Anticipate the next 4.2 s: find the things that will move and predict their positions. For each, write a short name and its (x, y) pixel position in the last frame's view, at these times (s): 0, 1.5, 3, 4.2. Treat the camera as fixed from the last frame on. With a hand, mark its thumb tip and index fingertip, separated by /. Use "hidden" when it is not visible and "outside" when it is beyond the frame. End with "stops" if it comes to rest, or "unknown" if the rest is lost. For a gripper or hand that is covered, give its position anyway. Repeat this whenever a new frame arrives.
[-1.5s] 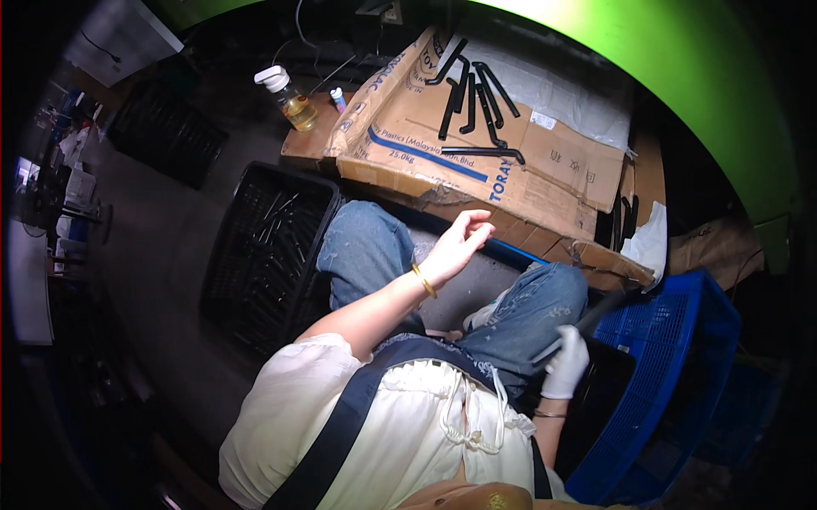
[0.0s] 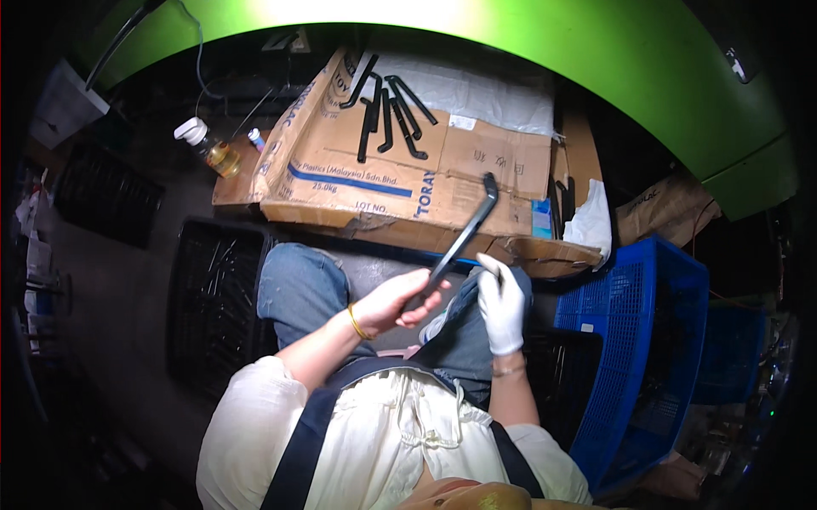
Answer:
black plastic handle: (460, 242) (454, 280) (449, 285) (432, 269)
left hand: (424, 271)/(444, 283) (397, 299)/(427, 294) (385, 295)/(425, 299) (375, 296)/(412, 288)
right hand: (487, 273)/(482, 267) (416, 335)/(420, 337) (415, 338)/(416, 335) (399, 335)/(410, 338)

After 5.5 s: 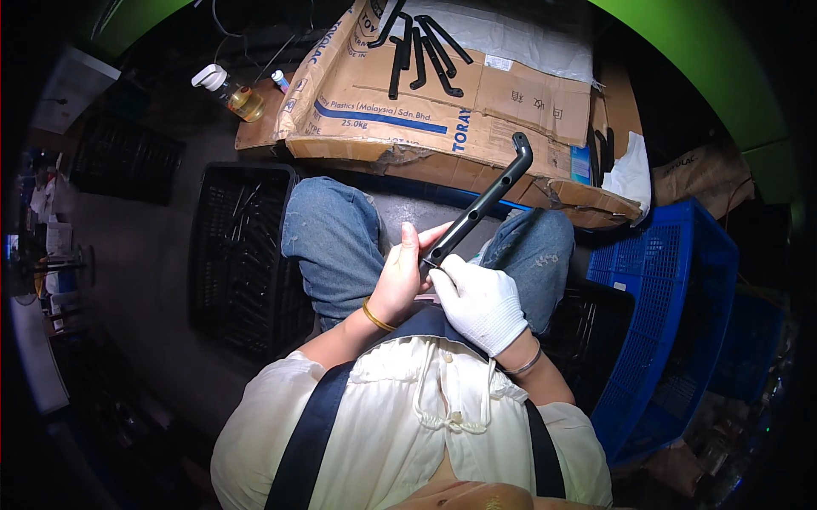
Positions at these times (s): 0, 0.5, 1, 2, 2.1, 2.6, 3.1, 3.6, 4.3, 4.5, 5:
black plastic handle: (479, 209) (481, 208) (481, 206) (480, 209) (480, 210) (478, 207) (466, 190) (471, 192) (459, 194) (458, 195) (481, 239)
small trimming knife: (433, 265) (432, 264) (431, 266) (465, 248) (471, 246) (461, 248) (452, 250) stops
left hand: (406, 221)/(452, 227) (407, 222)/(450, 227) (407, 228)/(448, 224) (414, 225)/(452, 228) (415, 224)/(453, 227) (453, 270)/(457, 240) (439, 248)/(442, 231) (443, 248)/(436, 229) (437, 248)/(426, 231) (437, 248)/(426, 231) (429, 268)/(432, 278)
right hand: (436, 275)/(450, 281) (435, 272)/(446, 279) (432, 274)/(444, 279) (454, 254)/(458, 255) (458, 250)/(462, 249) (480, 205)/(465, 203) (456, 257)/(459, 258) (457, 257)/(460, 262) (446, 260)/(451, 261) (447, 258)/(451, 261) (530, 209)/(527, 200)

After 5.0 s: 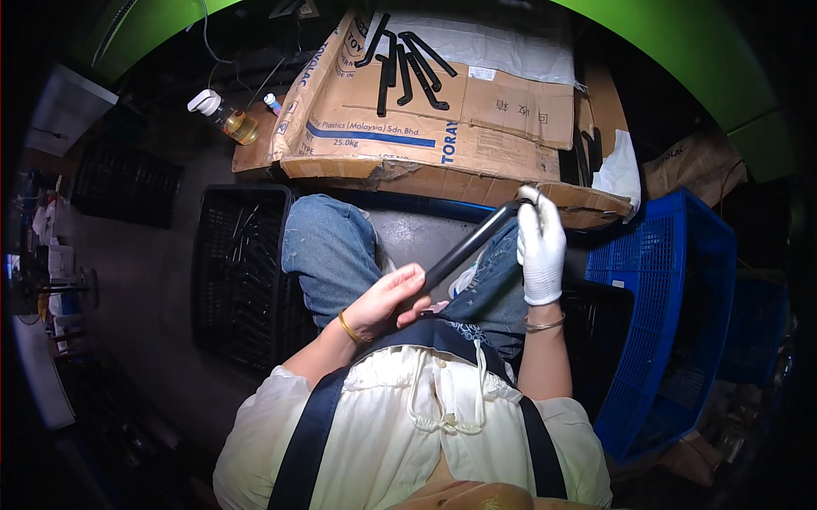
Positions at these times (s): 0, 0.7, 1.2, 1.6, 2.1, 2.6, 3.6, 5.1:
black plastic handle: (470, 245) (424, 257) (426, 259) (425, 233) (403, 255) (397, 241) (390, 268) (609, 256)
small trimming knife: (437, 257) (435, 258) (438, 262) (454, 243) (429, 253) (405, 270) (431, 257) hidden
left hand: (421, 276)/(424, 286) (425, 261)/(435, 254) (428, 264)/(433, 255) (425, 243)/(427, 216) (391, 251)/(419, 264) (399, 274)/(395, 272) (372, 267)/(396, 277) (491, 181)/(490, 176)
right hand: (515, 213)/(512, 205) (441, 266)/(440, 262) (444, 269)/(443, 269) (437, 239)/(448, 221) (418, 261)/(413, 246) (411, 280)/(411, 279) (412, 257)/(414, 250) (572, 281)/(571, 287)

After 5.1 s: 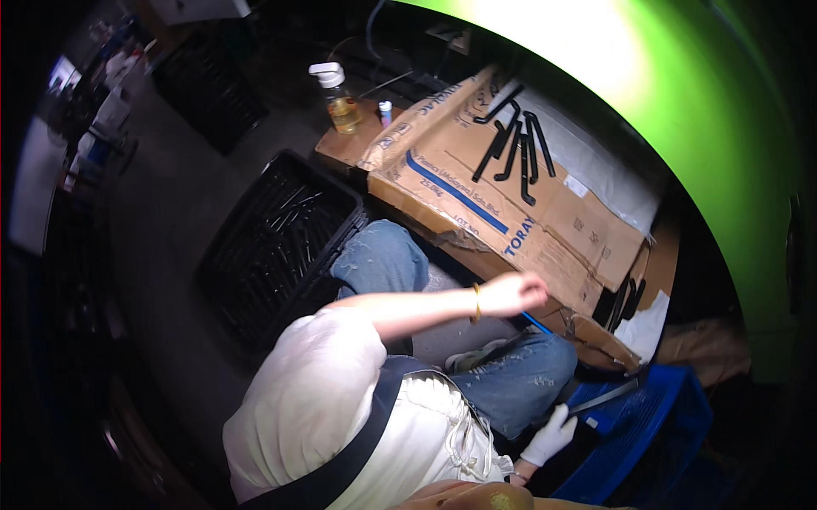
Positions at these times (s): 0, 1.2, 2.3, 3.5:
left hand: (543, 298)/(543, 290) (302, 253)/(292, 246) (396, 241)/(403, 251) (393, 264)/(399, 270)
right hand: (561, 406)/(556, 410) (551, 344)/(541, 347) (541, 372)/(546, 369) (530, 435)/(526, 443)

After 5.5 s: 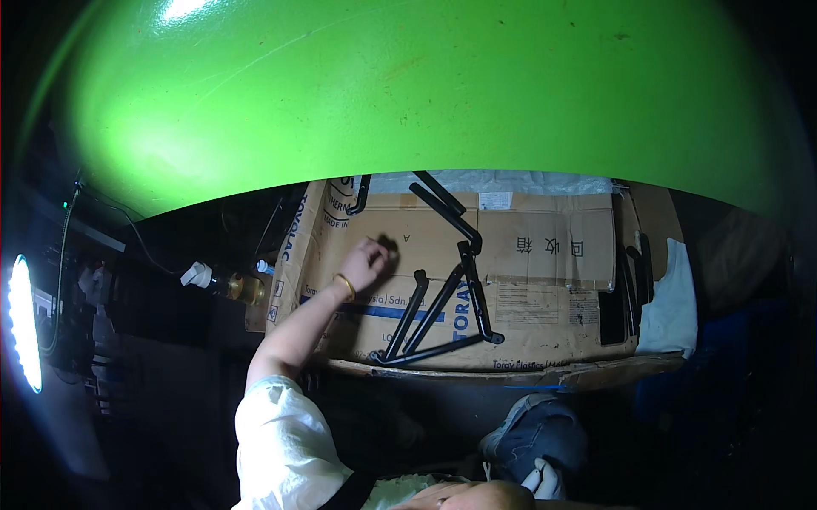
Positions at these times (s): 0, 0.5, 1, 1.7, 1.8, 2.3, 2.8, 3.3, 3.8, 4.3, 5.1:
black plastic handle: (363, 194) (370, 215) (420, 230) (336, 371) (342, 404) (333, 320) (351, 295) stops
black plastic handle: (407, 316) (407, 316) (407, 316) (407, 316) (407, 316) (407, 316) (430, 305) (413, 286) (397, 469) (376, 492) (352, 469)
small trimming knife: hidden hidden hidden hidden hidden hidden (541, 452) (535, 445) hidden hidden (392, 494)
left hand: (384, 264)/(384, 250) (372, 218)/(358, 202) (397, 264)/(395, 255) (330, 336)/(330, 340) (324, 359)/(334, 357) (323, 255)/(325, 254) (431, 323)/(422, 306) (415, 294)/(416, 302) (405, 493)/(427, 468) (376, 477)/(414, 481) (375, 484)/(391, 461)

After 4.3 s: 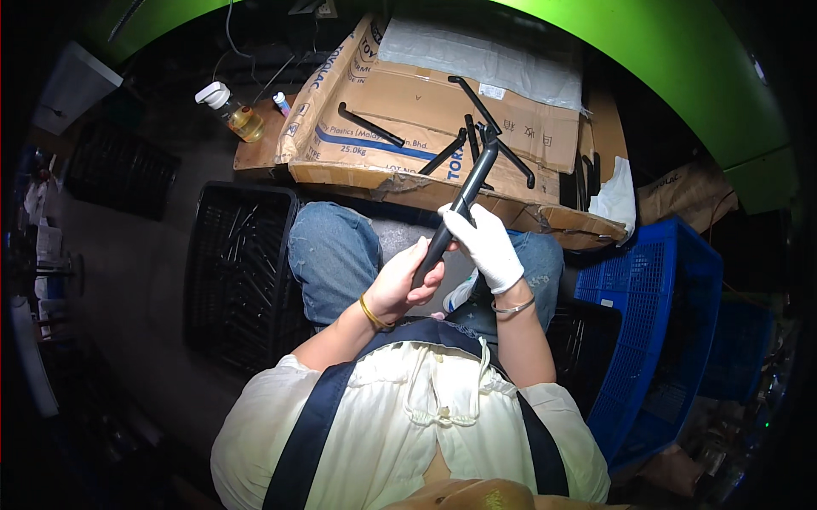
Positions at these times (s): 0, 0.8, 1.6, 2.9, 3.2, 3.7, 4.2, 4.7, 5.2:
black plastic handle: (460, 207) (439, 185) (439, 188) (458, 199) (445, 199) (463, 218) (467, 224) stops
small trimming knife: hidden (441, 251) (431, 253) hidden (464, 242) (432, 271) (425, 271) stops
left hand: (421, 239)/(453, 247) (422, 245)/(432, 227) (422, 254)/(420, 229) (438, 265)/(441, 249) (431, 254)/(430, 239) (398, 237)/(436, 234) (404, 238)/(442, 240) (408, 240)/(444, 246) (404, 237)/(440, 241)
right hand: (452, 208)/(449, 218) (447, 257)/(447, 258) (428, 268)/(428, 268) (445, 236)/(443, 240) (445, 245)/(450, 246) (439, 281)/(440, 279) (436, 280)/(437, 282) (435, 282)/(440, 284) (433, 286)/(435, 284)

